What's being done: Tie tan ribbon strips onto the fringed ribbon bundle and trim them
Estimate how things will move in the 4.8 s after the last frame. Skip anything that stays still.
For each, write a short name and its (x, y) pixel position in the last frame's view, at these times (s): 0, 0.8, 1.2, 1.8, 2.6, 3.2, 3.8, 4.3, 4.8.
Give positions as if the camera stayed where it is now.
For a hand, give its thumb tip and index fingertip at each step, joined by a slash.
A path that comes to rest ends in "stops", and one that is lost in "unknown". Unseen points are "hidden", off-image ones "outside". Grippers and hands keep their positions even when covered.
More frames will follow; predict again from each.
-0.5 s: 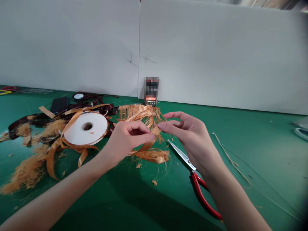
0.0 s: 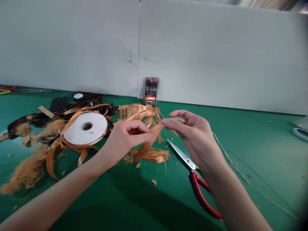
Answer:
tan ribbon strip with frayed end: (145, 146) (149, 150) (149, 149) (147, 150) (149, 150) (151, 148) (156, 147) (159, 145) (162, 146)
left hand: (156, 136)/(149, 141) (159, 140)/(151, 145) (159, 139)/(152, 144) (158, 140)/(151, 144) (159, 141)/(153, 145) (159, 140)/(153, 144) (162, 135)/(158, 136) (157, 132)/(155, 134) (160, 130)/(157, 134)
right hand: (163, 119)/(172, 116) (167, 117)/(181, 115) (163, 123)/(173, 118) (178, 111)/(194, 111) (168, 117)/(178, 115) (163, 125)/(176, 119) (159, 129)/(171, 122) (164, 124)/(176, 120) (157, 132)/(168, 122)

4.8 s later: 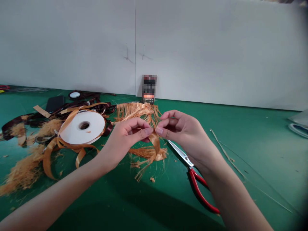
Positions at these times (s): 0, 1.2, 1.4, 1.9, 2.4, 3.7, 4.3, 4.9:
tan ribbon strip with frayed end: (156, 145) (155, 149) (152, 149) (151, 151) (152, 151) (148, 146) (144, 148) (143, 151)
left hand: (154, 129)/(152, 133) (158, 141)/(154, 129) (157, 139)/(153, 128) (156, 140)/(152, 129) (157, 142)/(154, 130) (153, 133)/(150, 127) (153, 135)/(151, 129) (156, 140)/(154, 136)
right hand: (151, 131)/(163, 121) (155, 128)/(160, 121) (160, 122)/(168, 115) (170, 113)/(182, 109) (156, 126)/(162, 117) (160, 123)/(165, 114) (164, 115)/(174, 111) (170, 119)/(183, 112)

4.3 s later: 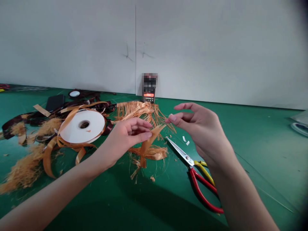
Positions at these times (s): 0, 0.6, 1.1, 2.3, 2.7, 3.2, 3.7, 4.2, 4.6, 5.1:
tan ribbon strip with frayed end: (145, 147) (144, 151) (143, 147) (133, 134) (131, 135) (130, 131) (147, 135) (143, 145) (149, 143) (142, 144)
left hand: (154, 134)/(152, 128) (158, 139)/(155, 135) (150, 140)/(150, 137) (151, 135)/(150, 132) (148, 138)/(148, 137) (145, 126)/(145, 127) (146, 131)/(149, 133) (148, 126)/(149, 126) (153, 125)/(153, 127) (141, 114)/(139, 116)
right hand: (165, 113)/(175, 110) (172, 117)/(186, 110) (176, 118)/(196, 115) (160, 134)/(154, 129) (168, 139)/(164, 136) (149, 141)/(155, 138) (150, 132)/(152, 141) (148, 127)/(152, 131) (150, 131)/(156, 130) (152, 125)/(164, 129)

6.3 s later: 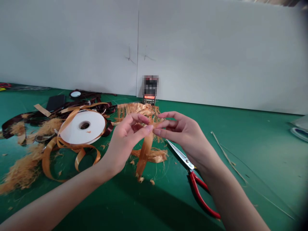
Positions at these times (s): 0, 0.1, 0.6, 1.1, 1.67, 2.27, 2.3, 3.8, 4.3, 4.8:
tan ribbon strip with frayed end: (145, 150) (144, 149) (142, 149) (139, 152) (140, 150) (141, 149) (141, 149) (144, 149) (152, 154) (149, 149)
left hand: (152, 125)/(147, 123) (152, 125)/(148, 123) (154, 129)/(150, 123) (155, 134)/(151, 129) (155, 131)/(150, 127) (155, 132)/(152, 127) (156, 132)/(152, 128) (158, 131)/(155, 126) (155, 141)/(161, 126) (155, 132)/(153, 117)
right hand: (153, 131)/(159, 118) (152, 132)/(160, 121) (152, 129)/(160, 120) (158, 130)/(164, 119) (168, 121)/(176, 115) (162, 132)/(162, 123) (160, 135)/(160, 125) (157, 136)/(162, 126) (156, 139)/(175, 131) (158, 131)/(170, 127)

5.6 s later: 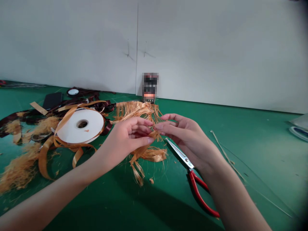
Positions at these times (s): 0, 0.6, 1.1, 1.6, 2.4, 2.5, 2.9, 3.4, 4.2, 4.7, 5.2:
tan ribbon strip with frayed end: (138, 153) (137, 155) (129, 157) (120, 156) (106, 154) (105, 155) (116, 156) (132, 157) (131, 144) (131, 140) (137, 144)
left hand: (156, 139)/(154, 127) (157, 143)/(155, 134) (148, 136)/(151, 134) (143, 158)/(148, 162) (139, 183)/(142, 175) (137, 183)/(139, 175) (126, 152)/(138, 156) (154, 140)/(151, 132) (150, 126)/(150, 120) (148, 120)/(147, 114) (151, 122)/(149, 116)
right hand: (157, 125)/(162, 119) (166, 123)/(182, 119) (167, 132)/(180, 124) (176, 156)/(178, 149) (175, 175)/(153, 153) (175, 171)/(156, 153) (178, 159)/(167, 139) (157, 137)/(152, 135) (146, 132)/(147, 132) (146, 126)/(150, 127) (148, 124)/(152, 123)

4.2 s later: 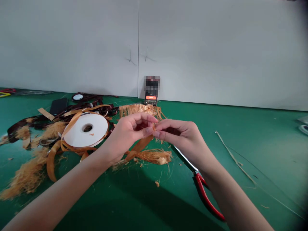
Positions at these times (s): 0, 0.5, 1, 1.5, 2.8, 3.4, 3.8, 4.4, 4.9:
tan ribbon strip with frayed end: (139, 147) (139, 142) (144, 146) (147, 150) (176, 161) (163, 139) (161, 137) (165, 133) (159, 140)
left hand: (157, 128)/(156, 123) (154, 123)/(154, 117) (157, 125)/(155, 119) (159, 128)/(155, 123) (165, 134)/(159, 141) (163, 125)/(159, 126) (156, 124)/(155, 132) (155, 125)/(154, 133) (156, 127)/(157, 133)
right hand: (152, 134)/(154, 134) (153, 129)/(157, 129) (155, 127)/(159, 126) (154, 130)/(155, 132) (157, 140)/(158, 141) (160, 119)/(163, 124) (159, 124)/(159, 126) (172, 117)/(170, 121) (161, 128)/(160, 129)

